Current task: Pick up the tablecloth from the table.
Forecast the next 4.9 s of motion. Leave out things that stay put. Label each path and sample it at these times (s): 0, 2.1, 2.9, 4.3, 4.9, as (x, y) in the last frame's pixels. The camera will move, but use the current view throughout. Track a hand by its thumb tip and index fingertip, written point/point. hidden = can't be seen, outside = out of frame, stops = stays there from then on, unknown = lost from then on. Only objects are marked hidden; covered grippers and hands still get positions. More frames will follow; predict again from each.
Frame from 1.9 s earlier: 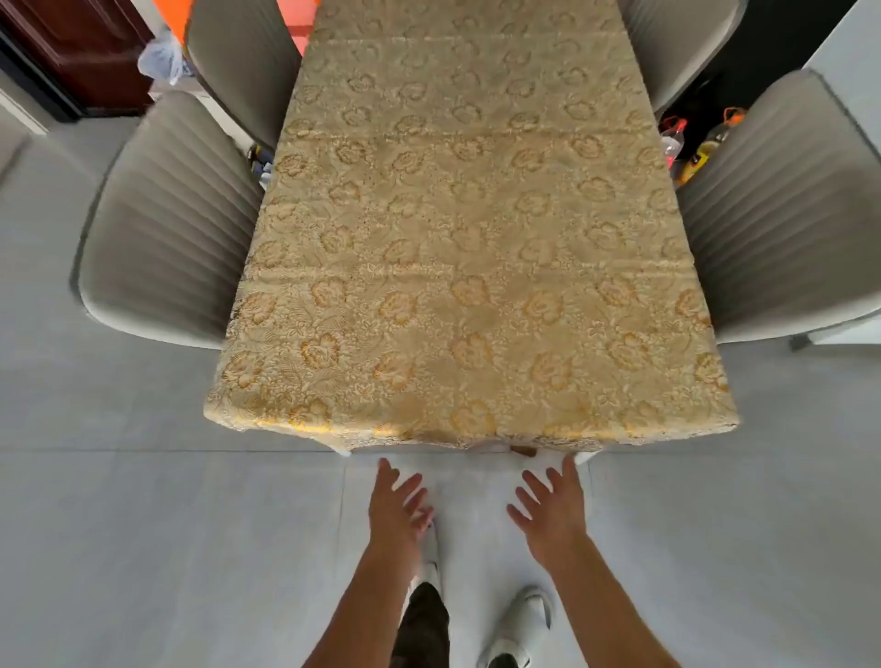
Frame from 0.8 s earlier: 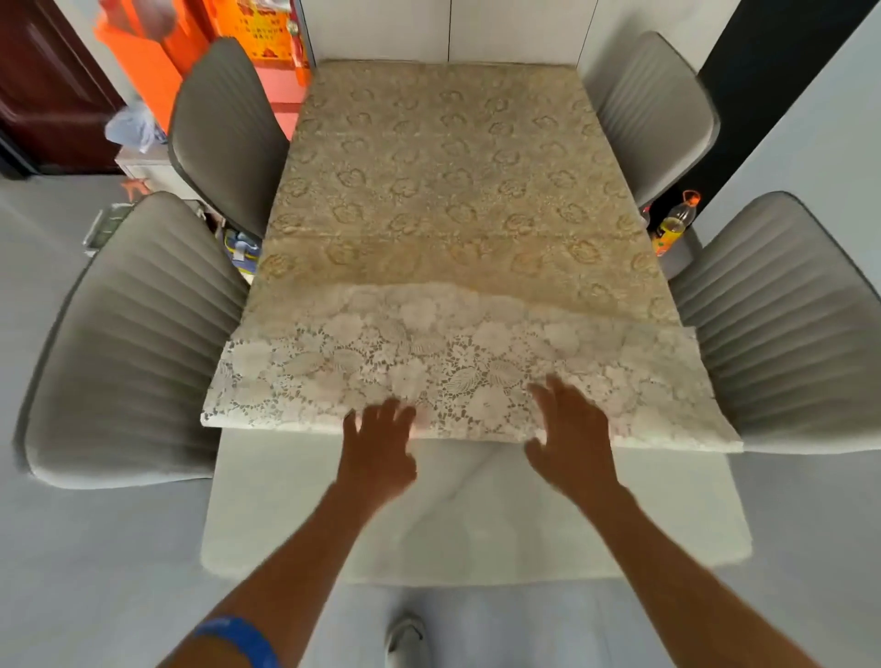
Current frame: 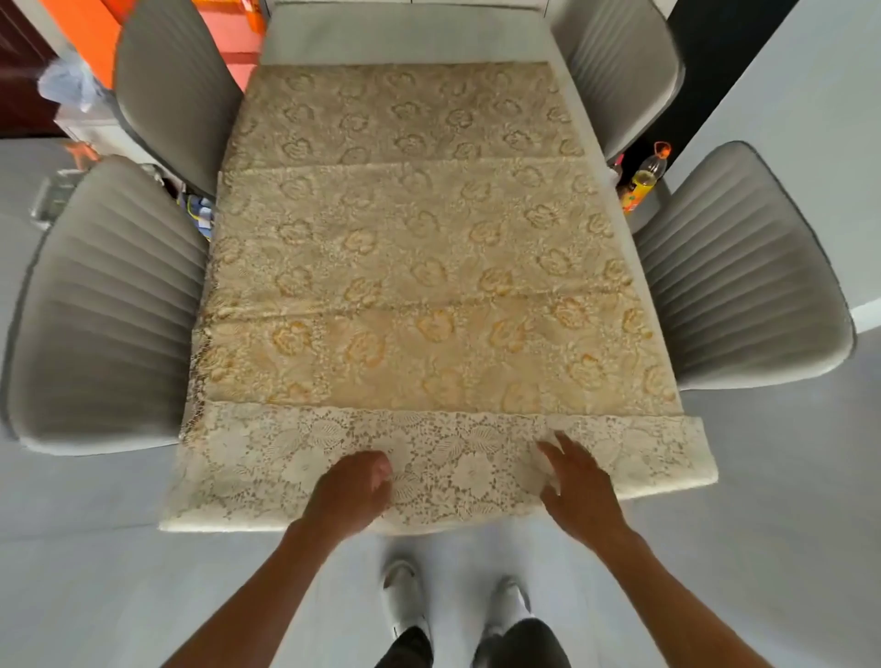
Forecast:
gold and cream lace tablecloth: (427, 303) (473, 353) (529, 304) (592, 269) (506, 372)
left hand: (396, 481)/(395, 457) (541, 498)/(545, 484) (585, 234)/(566, 218) (633, 187)/(627, 185) (590, 313)/(579, 309)
right hand: (548, 485)/(540, 437) (635, 464)/(622, 453) (627, 274)/(609, 298) (698, 245)/(676, 249) (616, 302)/(597, 290)

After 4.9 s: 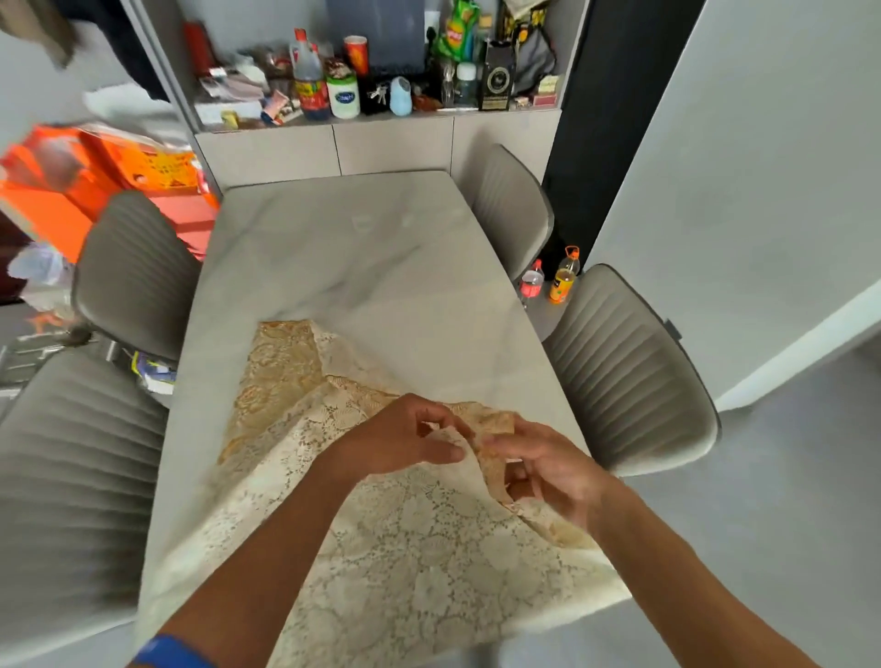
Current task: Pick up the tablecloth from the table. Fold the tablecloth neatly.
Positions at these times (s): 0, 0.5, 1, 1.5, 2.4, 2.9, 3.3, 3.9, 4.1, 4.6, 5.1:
gold and cream lace tablecloth: (406, 516) outside outside hidden hidden hidden hidden hidden hidden hidden hidden
left hand: (464, 455)/(458, 451) (458, 552)/(458, 542) outside unknown
right hand: (478, 447)/(470, 433) (496, 558)/(464, 569) outside outside unknown

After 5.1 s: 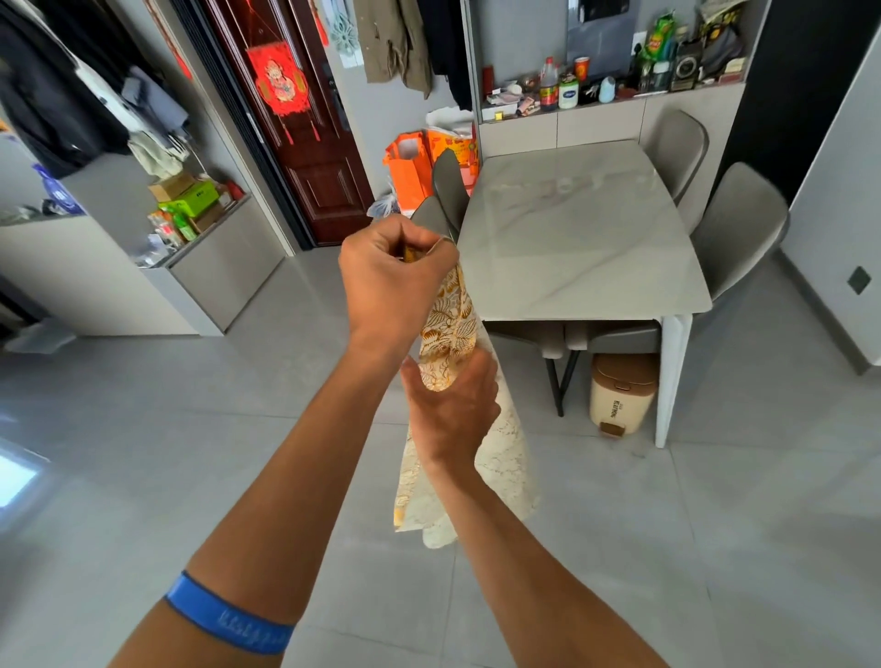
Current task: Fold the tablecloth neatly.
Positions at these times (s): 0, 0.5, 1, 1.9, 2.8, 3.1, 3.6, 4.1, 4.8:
gold and cream lace tablecloth: (489, 448) (448, 428) (512, 480) (508, 460) (574, 493) (546, 496) (468, 513) (464, 479) (450, 502)
left hand: (442, 250)/(444, 251) (414, 321)/(418, 312) (394, 385)/(393, 375) (378, 379)/(374, 376) (511, 492)/(506, 499) (515, 478)/(513, 480) (437, 444)/(436, 440) (410, 442)/(414, 442) (429, 448)/(439, 448)
right hand: (412, 359)/(457, 355) (488, 463)/(490, 472) (578, 395)/(581, 402) (608, 448)/(619, 454) (642, 418)/(637, 427) (658, 455)/(666, 452) (598, 470)/(574, 453) (579, 461)/(574, 440) (493, 489)/(482, 454)

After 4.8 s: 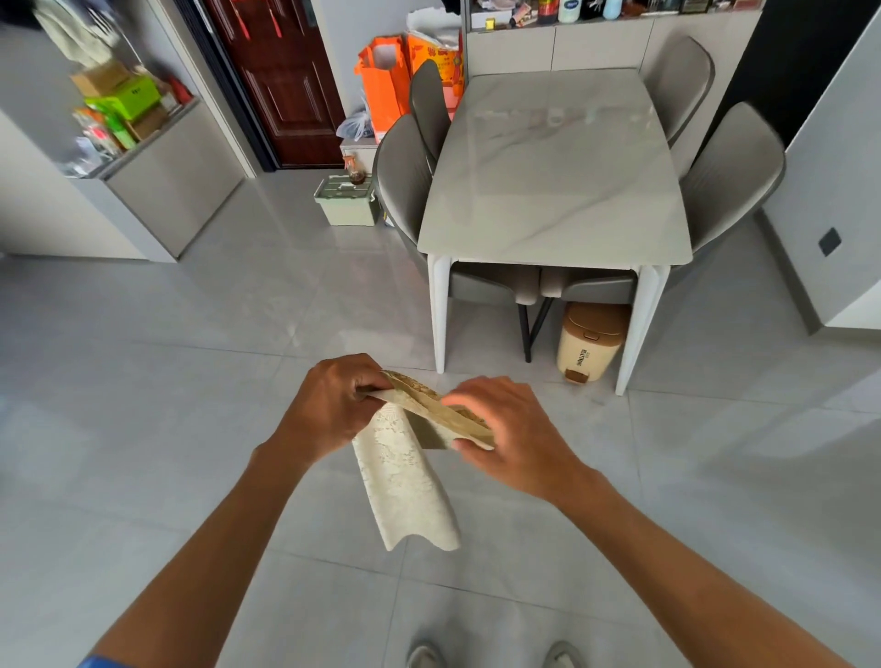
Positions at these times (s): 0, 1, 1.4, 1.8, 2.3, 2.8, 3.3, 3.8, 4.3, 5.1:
gold and cream lace tablecloth: (406, 455) (418, 438) (476, 410) (486, 385) (517, 378) (512, 430) (528, 394) (543, 300) (557, 192) (533, 191)
left hand: (386, 397)/(397, 397) (351, 399)/(358, 390) (360, 375)/(365, 358) (370, 325)/(371, 312) (411, 355)/(402, 350) (419, 343)/(419, 357) (465, 308)/(463, 300) (472, 166)/(468, 142) outside (492, 186)/(482, 171)
right hand: (453, 442)/(443, 406) (546, 394)/(552, 391) (584, 346)/(589, 346) (619, 311)/(619, 282) (602, 339)/(599, 339) (649, 339)/(661, 327) (668, 311)/(670, 312) (663, 153)/(667, 146) outside (623, 216)/(622, 198)

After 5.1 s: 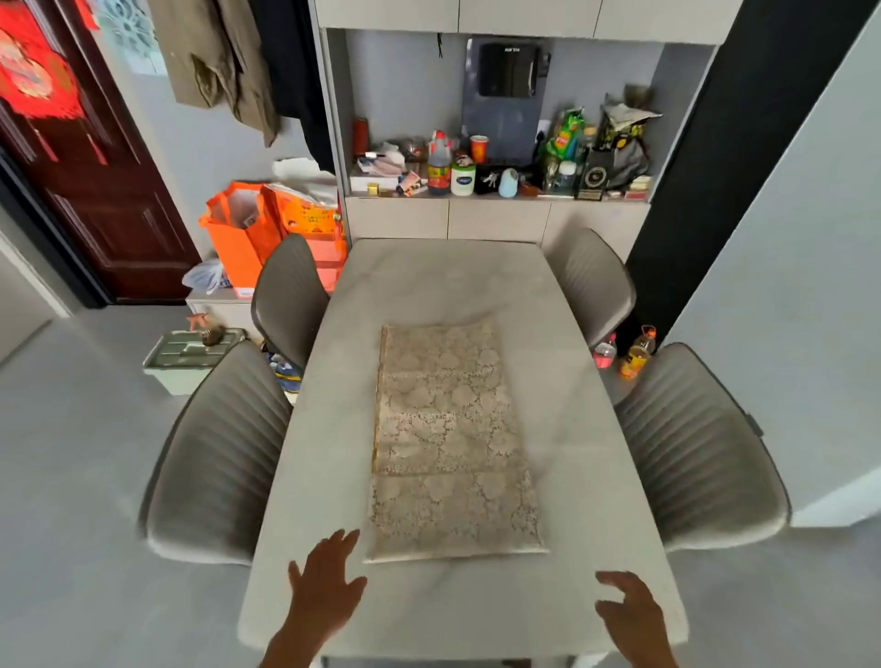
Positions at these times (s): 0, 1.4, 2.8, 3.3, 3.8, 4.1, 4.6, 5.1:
gold and cream lace tablecloth: (447, 441) (447, 441) (447, 441) (451, 407) (482, 330) (494, 321) (510, 328) (509, 281)
left hand: (366, 566)/(349, 518) (627, 400)/(594, 384) (548, 353)/(524, 355) (509, 358)/(485, 351) (511, 359)/(489, 365) (530, 390)/(503, 388) (561, 476)/(548, 497) (451, 363)/(434, 356)
right hand: (596, 614)/(589, 576) (711, 366)/(698, 357) (524, 316)/(514, 310) (487, 327)/(484, 322) (503, 294)/(493, 288) (523, 351)/(502, 353) (528, 356)/(503, 357) (446, 312)/(427, 315)

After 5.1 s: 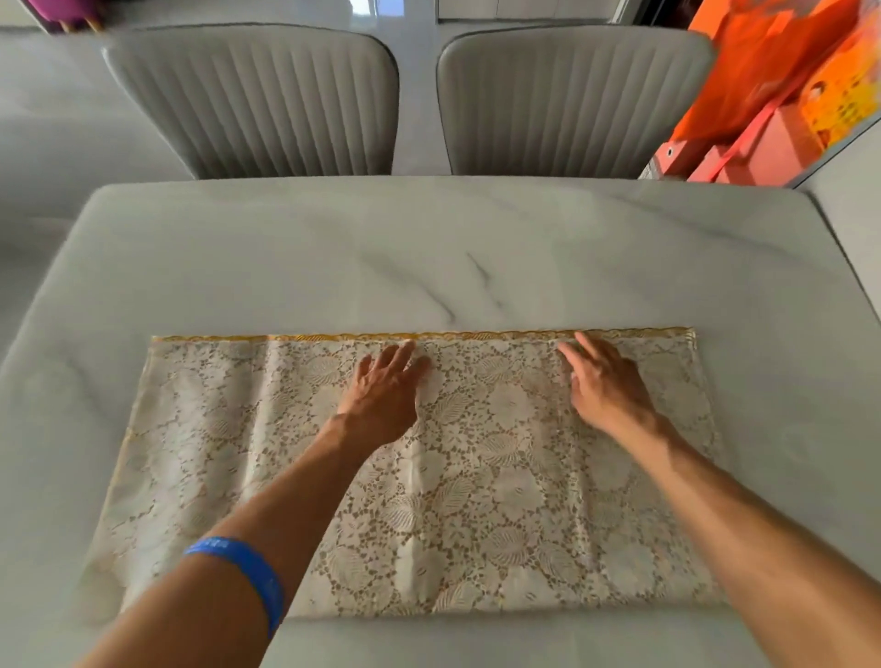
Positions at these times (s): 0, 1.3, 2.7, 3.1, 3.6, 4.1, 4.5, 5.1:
gold and cream lace tablecloth: (420, 468) (420, 468) outside outside outside (31, 353) outside (7, 328)
left hand: (415, 382)/(430, 348) (195, 599)/(194, 540) outside outside (26, 400)/(85, 392) (189, 351)/(198, 343) (16, 296)/(34, 297) (176, 322)/(180, 318)
right hand: (581, 378)/(565, 340) (364, 599)/(355, 545) outside outside/(11, 584) (75, 577)/(127, 578) (97, 608)/(87, 602) outside (131, 556)/(137, 564)

